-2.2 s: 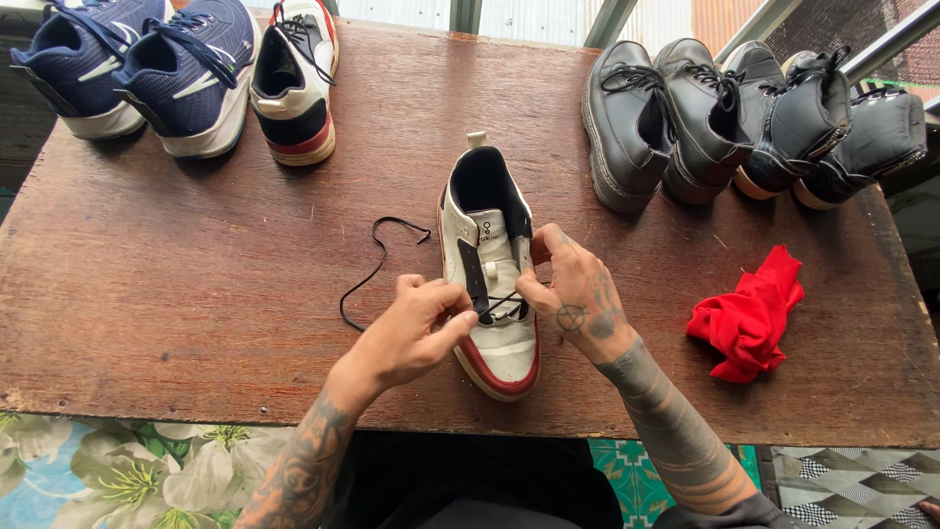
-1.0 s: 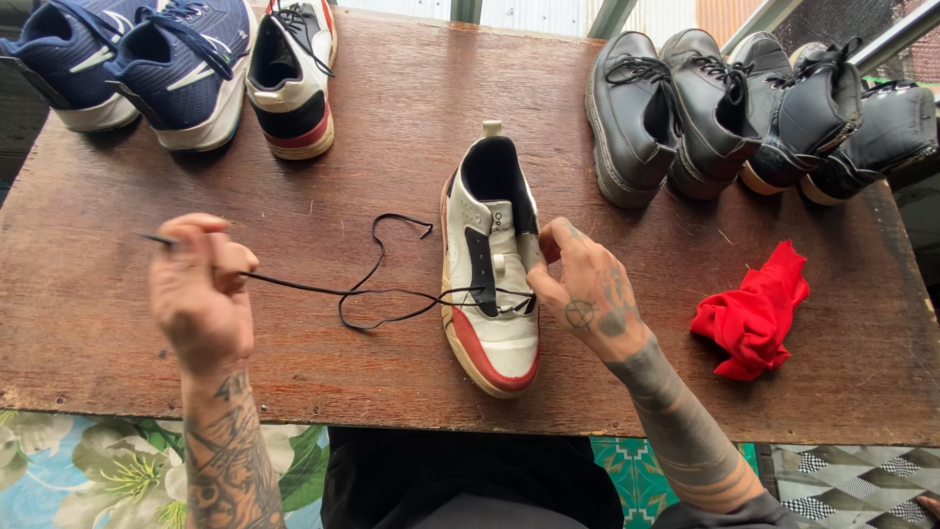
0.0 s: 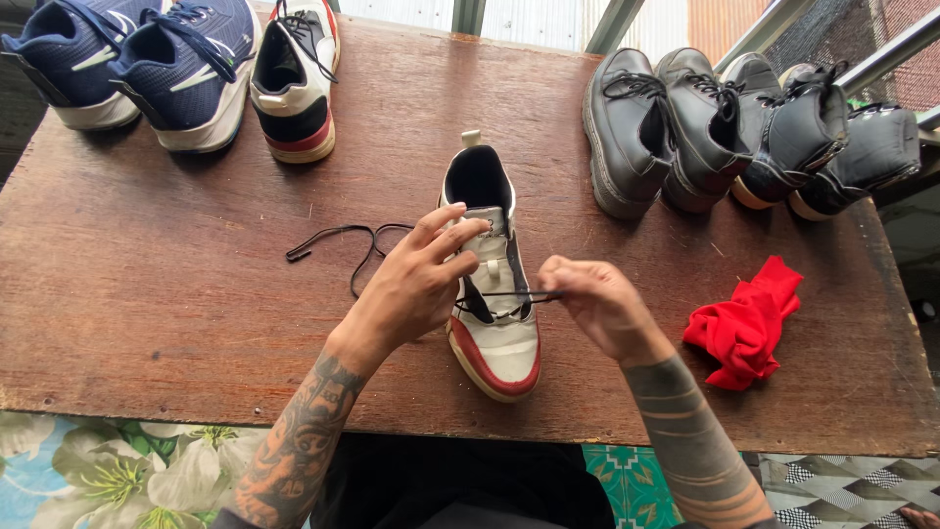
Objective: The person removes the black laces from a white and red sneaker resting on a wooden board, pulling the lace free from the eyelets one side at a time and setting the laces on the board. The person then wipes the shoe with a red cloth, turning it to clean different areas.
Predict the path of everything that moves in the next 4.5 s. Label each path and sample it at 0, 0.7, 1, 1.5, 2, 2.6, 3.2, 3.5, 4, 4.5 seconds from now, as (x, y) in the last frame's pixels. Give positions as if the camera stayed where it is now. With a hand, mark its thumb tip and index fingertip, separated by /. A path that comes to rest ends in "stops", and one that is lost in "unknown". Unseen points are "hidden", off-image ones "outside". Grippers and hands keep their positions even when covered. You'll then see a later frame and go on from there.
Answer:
white and red sneaker: (489, 269) (494, 267) (494, 266) (492, 258) (487, 252) (491, 264) (488, 251) (491, 251) (516, 245) (519, 247)
black shoelace: (374, 253) (532, 298) (530, 298) (509, 300) (494, 294) (505, 305) (511, 289) (521, 294) (509, 248) (490, 230)
left hand: (452, 274)/(470, 267) (453, 276)/(472, 268) (498, 315)/(493, 296) (500, 318)/(509, 291) (496, 310)/(491, 307) (500, 319)/(498, 305) (512, 296)/(513, 292) (508, 316)/(509, 299) (499, 233)/(485, 232) (456, 216)/(454, 201)
right hand: (565, 272)/(556, 293) (869, 207)/(825, 237) (668, 234)/(691, 220) (516, 313)/(503, 290) (513, 312)/(502, 290) (517, 312)/(517, 301) (519, 296)/(521, 287) (547, 291)/(547, 280) (521, 252)/(510, 255) (541, 225)/(537, 228)

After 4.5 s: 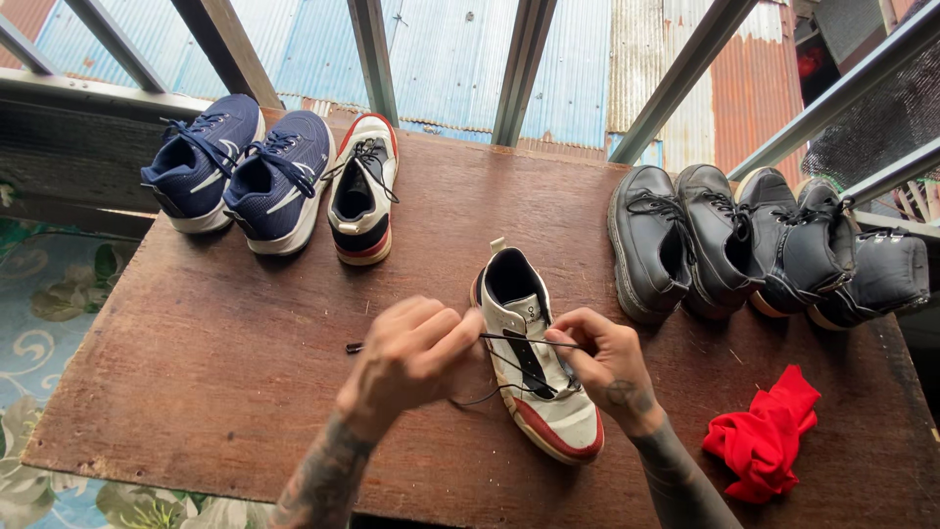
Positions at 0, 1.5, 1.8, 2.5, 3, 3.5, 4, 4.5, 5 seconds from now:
white and red sneaker: (533, 350) (526, 341) (526, 344) (523, 332) (524, 324) (531, 327) (527, 334) (526, 338) (551, 333)
black shoelace: (507, 341) (422, 353) (459, 368) (436, 335) (431, 316) (434, 329) (443, 344) (510, 381) (637, 356)
left hand: (476, 336)/(475, 322) (286, 295)/(273, 329) (429, 351)/(430, 332) (525, 380)/(528, 374) (491, 356)/(485, 346) (523, 381)/(519, 372) (372, 317)/(365, 316) (510, 396)/(507, 361) (514, 365)/(539, 330)
right hand: (553, 332)/(550, 333) (551, 336)/(545, 342) (565, 356)/(562, 342) (555, 378)/(562, 357) (559, 370)/(562, 352) (555, 374)/(559, 356) (569, 377)/(567, 373) (656, 366)/(655, 358) (921, 336)/(907, 347)

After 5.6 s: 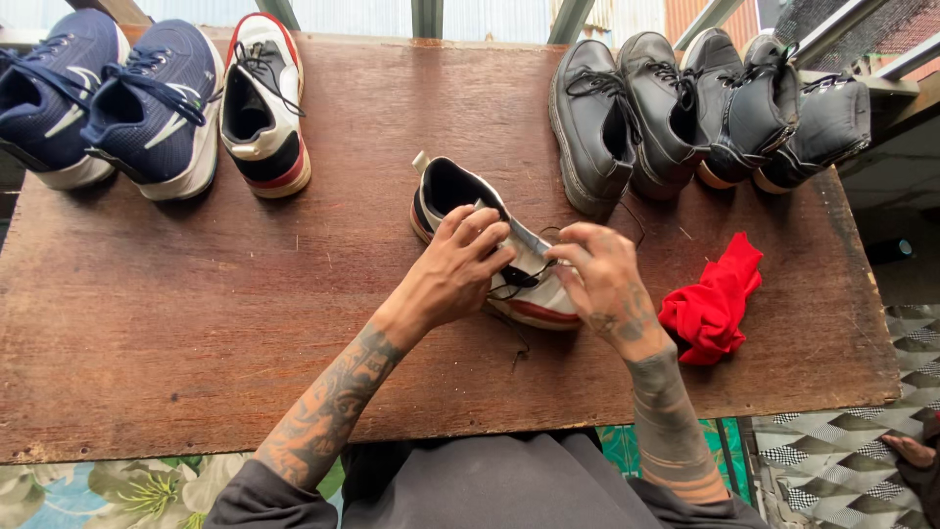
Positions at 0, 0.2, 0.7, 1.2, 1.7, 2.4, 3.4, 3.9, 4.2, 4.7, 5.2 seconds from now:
white and red sneaker: (496, 247) (482, 245) (467, 247) (469, 245) (466, 245) (466, 249) (452, 251) stops
black shoelace: (543, 267) (534, 269) (573, 260) (540, 260) (563, 252) (562, 258) (610, 279) (592, 253) (581, 251) (541, 250) (92, 306)
left hand: (486, 265)/(512, 242) (456, 271)/(472, 245) (453, 282)/(464, 274) (454, 292)/(477, 274) (465, 300)/(476, 280) (475, 303)/(471, 287) (563, 299)/(565, 269) (544, 297)/(546, 286) (560, 294)/(564, 284) (537, 251)/(521, 231) (143, 280)/(78, 286)
right hand: (560, 268)/(555, 248) (528, 283)/(538, 268) (685, 219)/(688, 239) (556, 277)/(558, 257) (512, 286)/(521, 280) (583, 261)/(591, 262) (730, 232)/(719, 216) (567, 312)/(590, 262) (579, 303)/(576, 282) (539, 245)/(537, 232) (118, 304)/(73, 293)

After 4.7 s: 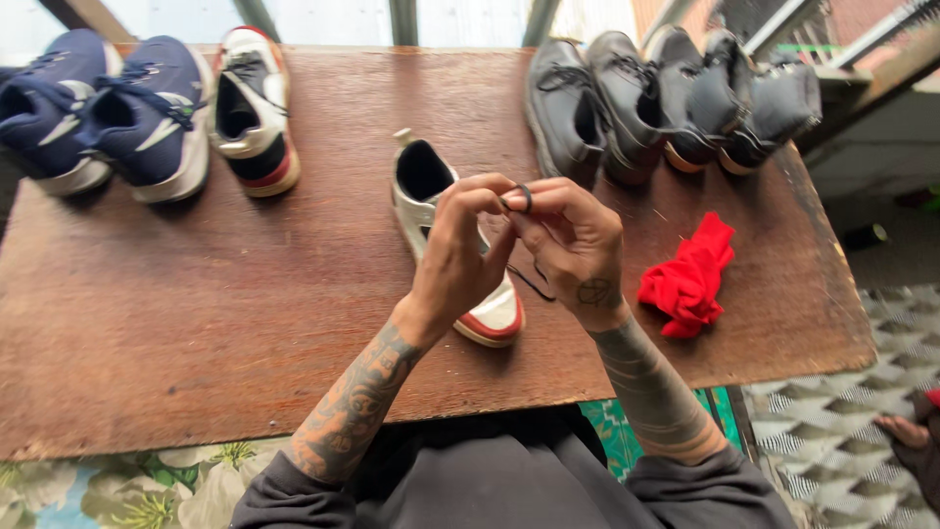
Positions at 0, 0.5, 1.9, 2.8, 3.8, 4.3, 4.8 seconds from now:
black shoelace: (521, 220) (198, 220) (322, 253) (250, 295) (265, 301) stops
red cloth: (686, 281) (686, 281) (686, 281) (686, 281) (667, 242) (559, 240) (490, 253)
left hand: (519, 224)/(502, 202) (162, 244)/(107, 245) (409, 251)/(409, 246) (194, 296)/(175, 263) (609, 293)/(634, 244) (552, 287)/(562, 239) (479, 310)/(462, 250)
right hand: (520, 218)/(517, 204) (143, 259)/(107, 244) (463, 242)/(471, 234) (250, 283)/(231, 251) (625, 270)/(657, 235) (562, 250)/(573, 217) (481, 275)/(486, 232)

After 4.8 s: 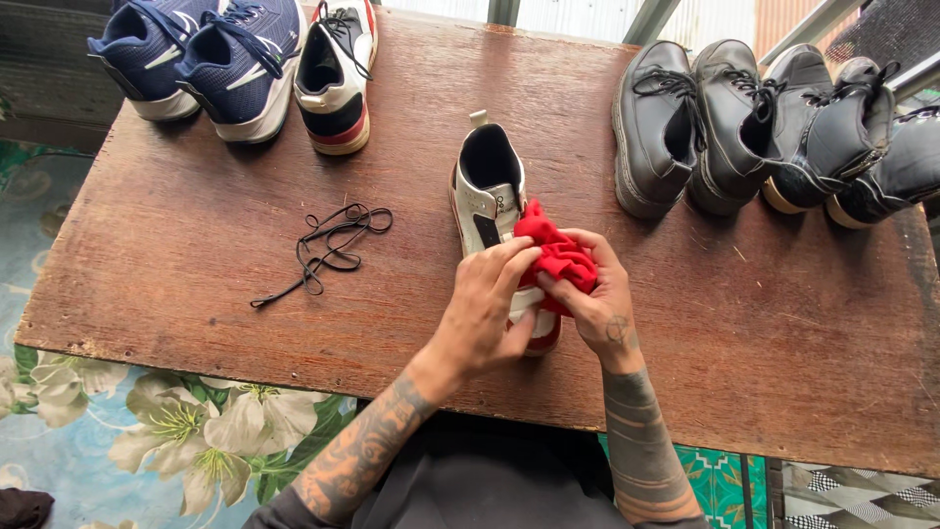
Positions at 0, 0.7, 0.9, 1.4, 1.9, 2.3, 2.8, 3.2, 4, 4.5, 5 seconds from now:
white and red sneaker: (496, 228) (466, 240) (440, 252) (407, 251) (425, 243) (436, 246) (449, 255) (458, 250) (457, 255) (483, 242) (467, 231)
red cloth: (557, 259) (487, 281) (414, 297) (405, 234) (420, 226) (408, 255) (449, 236) (426, 233) (478, 201) (457, 250) (440, 260)
left hand: (535, 313)/(532, 248) (454, 370)/(450, 290) (406, 354)/(393, 277) (399, 320)/(359, 261) (408, 328)/(383, 273) (414, 327)/(396, 278) (419, 339)/(409, 289) (406, 349)/(422, 296) (416, 344)/(426, 290) (426, 347)/(442, 301) (418, 324)/(419, 266)
right hand: (544, 279)/(558, 237) (475, 324)/(496, 268) (428, 339)/(425, 282) (432, 259)/(418, 211) (453, 256)/(421, 215) (451, 276)/(406, 251) (476, 262)/(458, 236) (467, 255)/(442, 221) (503, 209)/(488, 179) (488, 295)/(465, 269) (467, 286)/(458, 270)

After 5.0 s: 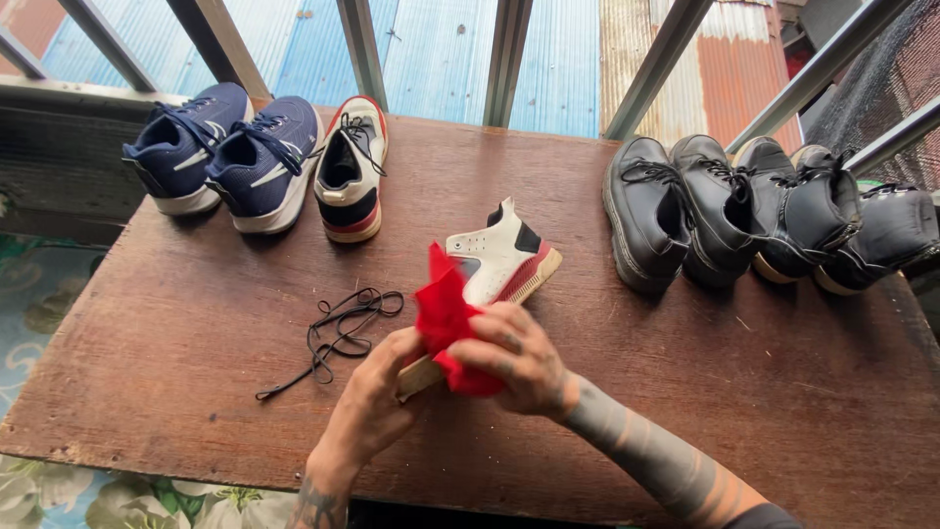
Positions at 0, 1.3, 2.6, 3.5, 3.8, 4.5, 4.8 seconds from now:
white and red sneaker: (477, 294) (459, 290) (518, 276) (529, 274) (530, 267) (532, 270) (535, 282)
red cloth: (452, 323) (436, 318) (490, 324) (545, 240) (495, 313) (456, 314) (496, 261)
left hand: (430, 390)/(432, 330) (437, 386)/(400, 336) (466, 361)/(470, 328) (474, 357)/(491, 326) (467, 354)/(473, 324) (457, 369)/(479, 350) (453, 373)/(475, 351)
right hand: (479, 348)/(470, 333) (480, 339)/(457, 326) (519, 333)/(516, 313) (555, 260)/(553, 234) (537, 322)/(522, 302) (496, 334)/(470, 297) (518, 280)/(506, 253)

